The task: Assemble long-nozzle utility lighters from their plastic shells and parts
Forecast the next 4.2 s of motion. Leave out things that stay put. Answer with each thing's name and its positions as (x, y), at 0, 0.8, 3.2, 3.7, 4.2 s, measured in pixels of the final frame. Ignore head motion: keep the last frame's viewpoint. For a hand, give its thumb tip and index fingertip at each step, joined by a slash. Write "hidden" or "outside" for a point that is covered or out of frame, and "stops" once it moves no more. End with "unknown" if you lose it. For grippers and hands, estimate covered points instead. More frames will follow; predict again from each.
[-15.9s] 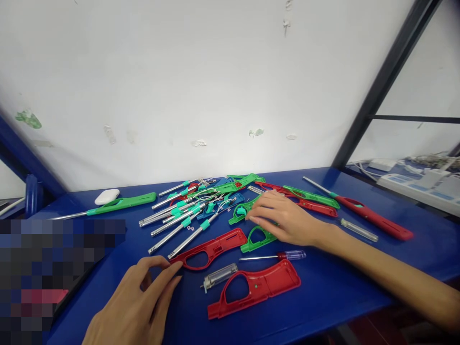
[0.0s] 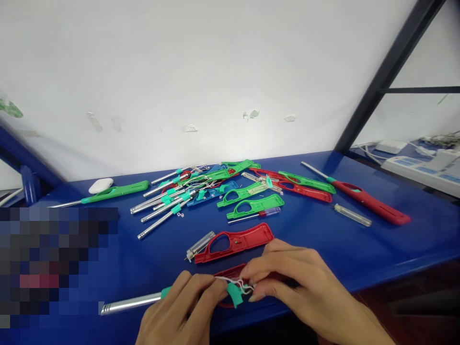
metal nozzle with teal collar and wires: (164, 294) (154, 286) hidden hidden hidden
teal plastic trigger: (235, 293) (233, 284) stops
left hand: (199, 294)/(221, 284) (198, 286)/(225, 272) unknown

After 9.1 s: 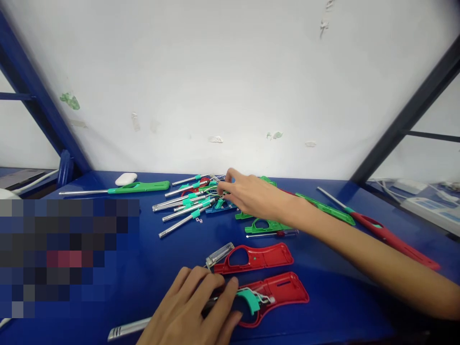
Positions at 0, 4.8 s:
metal nozzle with teal collar and wires: (144, 325) (198, 304)
right hand: (228, 196)/(221, 194) (237, 211)/(234, 204)

